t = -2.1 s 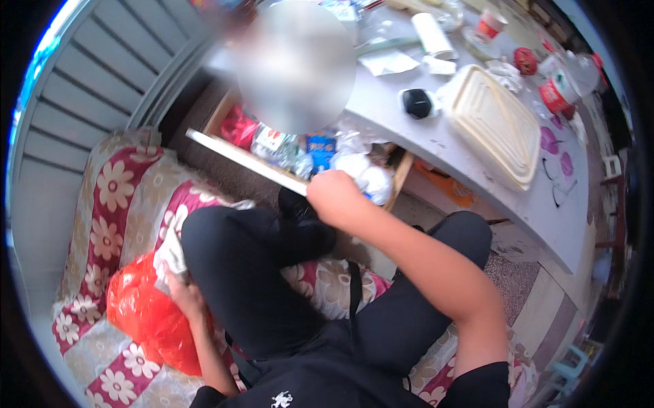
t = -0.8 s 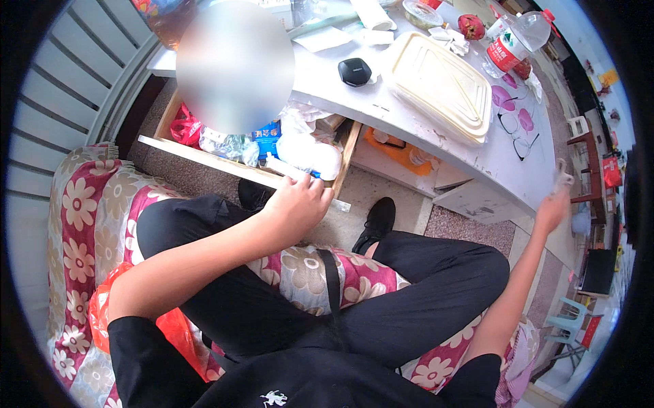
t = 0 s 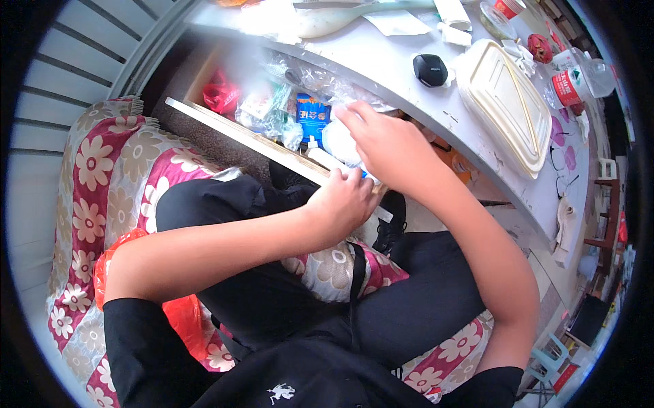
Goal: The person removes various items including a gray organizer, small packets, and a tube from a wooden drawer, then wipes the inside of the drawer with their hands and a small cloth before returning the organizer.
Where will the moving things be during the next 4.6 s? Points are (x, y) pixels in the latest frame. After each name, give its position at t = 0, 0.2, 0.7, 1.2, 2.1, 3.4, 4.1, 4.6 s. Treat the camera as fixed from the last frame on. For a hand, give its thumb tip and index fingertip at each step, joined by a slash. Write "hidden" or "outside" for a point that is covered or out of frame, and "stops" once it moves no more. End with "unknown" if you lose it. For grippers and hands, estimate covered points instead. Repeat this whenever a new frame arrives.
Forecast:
clear plastic wrapper: (322, 85) (283, 70) (245, 54) (343, 50) (553, 285) hidden hidden hidden
gray mesh cloth: hidden hidden hidden hidden hidden (337, 102) (327, 119) (352, 118)
white-backed paper leaflet: hidden hidden hidden hidden hidden hidden (420, 77) (327, 108)
left hand: (348, 211)/(367, 187) (332, 197)/(337, 173) (283, 124)/(270, 134) (293, 59)/(297, 53) (280, 120)/(271, 88) (315, 86)/(362, 99) (285, 96)/(326, 91) (314, 116)/(339, 108)
right hand: (361, 142)/(346, 112) (313, 101)/(298, 70) (288, 79)/(284, 65) (386, 38)/(367, 17) (560, 293)/(571, 273) (340, 173)/(367, 116) (459, 105)/(461, 98) (380, 169)/(372, 146)

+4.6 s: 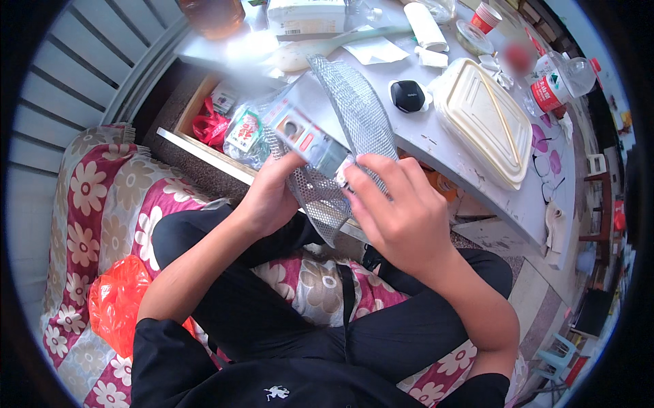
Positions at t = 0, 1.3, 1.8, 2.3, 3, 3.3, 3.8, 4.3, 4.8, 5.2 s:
gray mesh cloth: (337, 148) (320, 153) (347, 154) (327, 157) (337, 184) (367, 191) (204, 139) (109, 196) (99, 195) (99, 195)
white-backed paper leaflet: (312, 141) (528, 97) (574, 193) (561, 199) stops
left hand: (301, 148)/(325, 139) (285, 131)/(307, 134) (308, 138)/(330, 135) (307, 175)/(338, 160) (309, 194)/(347, 180) (338, 198)/(346, 165) (155, 153)/(173, 144) (84, 162)/(80, 156) (252, 137)/(245, 110) (249, 134)/(245, 113)
right hand: (365, 196)/(356, 175) (535, 122)/(533, 111) (571, 187)/(567, 186) (333, 208)/(355, 146) (373, 186)/(380, 161) (409, 168)/(404, 158) (397, 182)/(390, 179) (339, 236)/(342, 212) (343, 245)/(343, 215) (346, 241)/(345, 216)

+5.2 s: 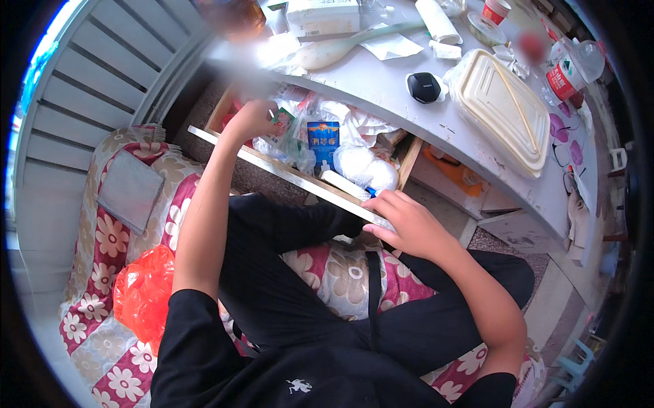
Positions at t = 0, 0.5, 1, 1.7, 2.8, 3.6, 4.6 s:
green and white sachet strip: (278, 123) (311, 101) (273, 90) (203, 93) (229, 89) (200, 78) (282, 103)
green and white sachet strip: hidden hidden hidden (274, 138) (278, 146) (334, 62) (297, 117)
translucent plastic bag: (284, 143) (284, 143) (284, 143) (284, 143) (286, 135) (273, 119) (273, 119)
left hand: (277, 131)/(274, 111) (294, 94)/(295, 77) (236, 64)/(274, 59) (195, 74)/(214, 68) (256, 98)/(248, 90) (225, 76)/(227, 71) (295, 93)/(324, 95)
right hand: (371, 230)/(370, 206) (329, 124)/(337, 93) (292, 103)/(290, 87) (282, 138)/(281, 131) (284, 138)/(299, 125) (357, 45)/(359, 54) (300, 85)/(303, 88)

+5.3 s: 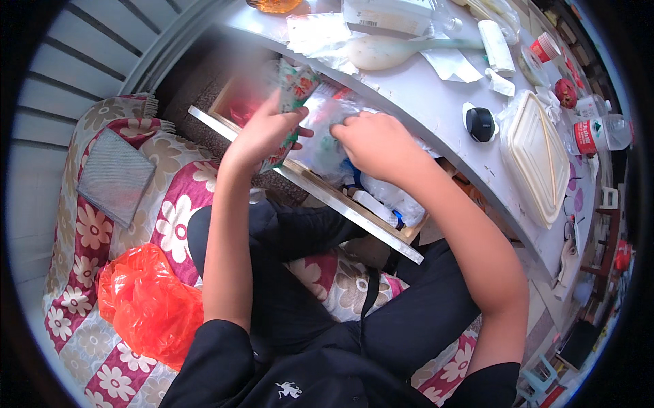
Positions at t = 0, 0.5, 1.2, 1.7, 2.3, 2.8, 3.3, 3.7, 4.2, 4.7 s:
green and white sachet strip: (286, 112) (261, 72) (256, 81) (234, 88) (230, 101) (279, 93) (309, 79) (305, 85) (288, 93) (263, 87)
green and white sachet strip: (288, 116) (280, 107) (262, 88) (242, 94) (236, 105) (281, 101) (315, 75) (314, 76) (291, 96) (270, 93)
translucent plastic bag: (327, 133) (312, 106) (548, 224) hidden hidden hidden hidden hidden hidden hidden
white and orange sachet strip: hidden hidden hidden hidden hidden (352, 122) (374, 123) (367, 124) (411, 73) (372, 131)
left hand: (308, 110)/(306, 97) (274, 84)/(272, 63) (266, 53)/(280, 39) (236, 59)/(246, 40) (230, 70)/(235, 52) (298, 77)/(303, 69) (348, 122)/(341, 85) (350, 126)/(341, 99) (331, 102)/(320, 60) (300, 75)/(287, 36)
right hand: (351, 142)/(341, 135) (350, 137)/(340, 90) (557, 271)/(558, 258) (543, 316)/(549, 305) (347, 128)/(335, 121) (380, 85)/(382, 86) (410, 69)/(404, 69) (386, 106)/(385, 69) (479, 69)/(471, 53) (404, 176)/(406, 164)

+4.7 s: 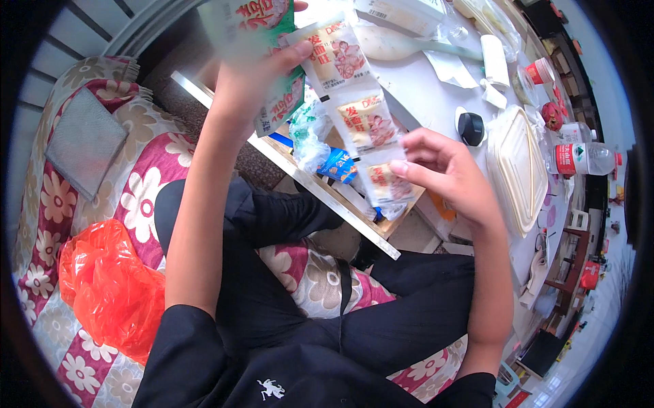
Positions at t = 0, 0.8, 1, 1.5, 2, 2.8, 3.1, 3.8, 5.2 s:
green and white sachet strip: (264, 56) (301, 80) (307, 77) (245, 31) (145, 71) (110, 213) (110, 251) hidden hidden
green and white sachet strip: (270, 63) (308, 85) (312, 82) (247, 36) (147, 74) (112, 216) (112, 254) hidden hidden
white and orange sachet strip: (364, 120) (348, 117) (347, 109) (241, 52) (139, 84) (100, 248) (112, 302) stops
crumpled plastic bag with green print: (308, 133) (311, 131) (312, 131) (315, 129) (340, 107) hidden hidden hidden hidden
packaged mesh cloths with red label: (303, 83) (303, 83) (303, 83) (303, 83) (303, 83) (303, 83) (303, 83) (298, 59) (426, 185)
left hand: (307, 49)/(300, 9) (358, 91)/(371, 65) (369, 99)/(375, 69) (242, 23)/(252, 2) (140, 63)/(158, 45) (97, 211)/(95, 204) (88, 205)/(67, 196) (288, 76)/(297, 64) (303, 77)/(333, 49)
right hand: (395, 168)/(397, 157) (366, 125)/(362, 125) (364, 116)/(360, 117) (352, 113)/(337, 91) (363, 102)/(353, 92) (537, 323)/(545, 311) (478, 263)/(476, 246) (342, 163)/(343, 167) (460, 203)/(443, 167)

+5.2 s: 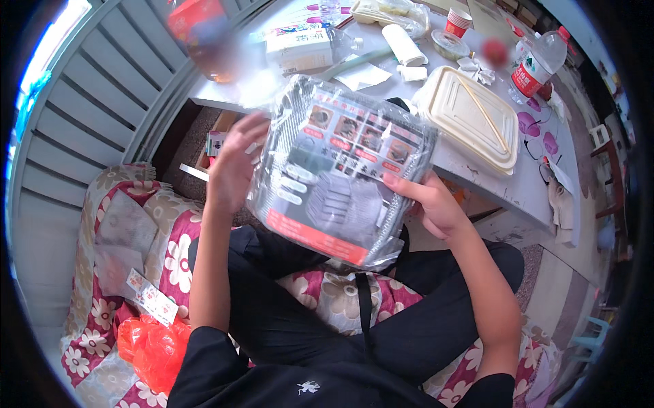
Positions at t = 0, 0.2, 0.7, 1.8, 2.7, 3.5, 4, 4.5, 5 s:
packaged mesh cloths with red label: (342, 171) (356, 175) (356, 169) (349, 172) (340, 165) stops
left hand: (240, 141)/(261, 114) (296, 153)/(301, 137) (280, 142)/(283, 144) (315, 170)/(317, 156) (307, 163)/(303, 142) stops
right hand: (390, 172)/(376, 154) (402, 178)/(391, 160) (405, 168)/(398, 162) (409, 155)/(418, 145) (382, 212)/(387, 198) (379, 209)/(383, 193) (380, 205)/(384, 194) stops

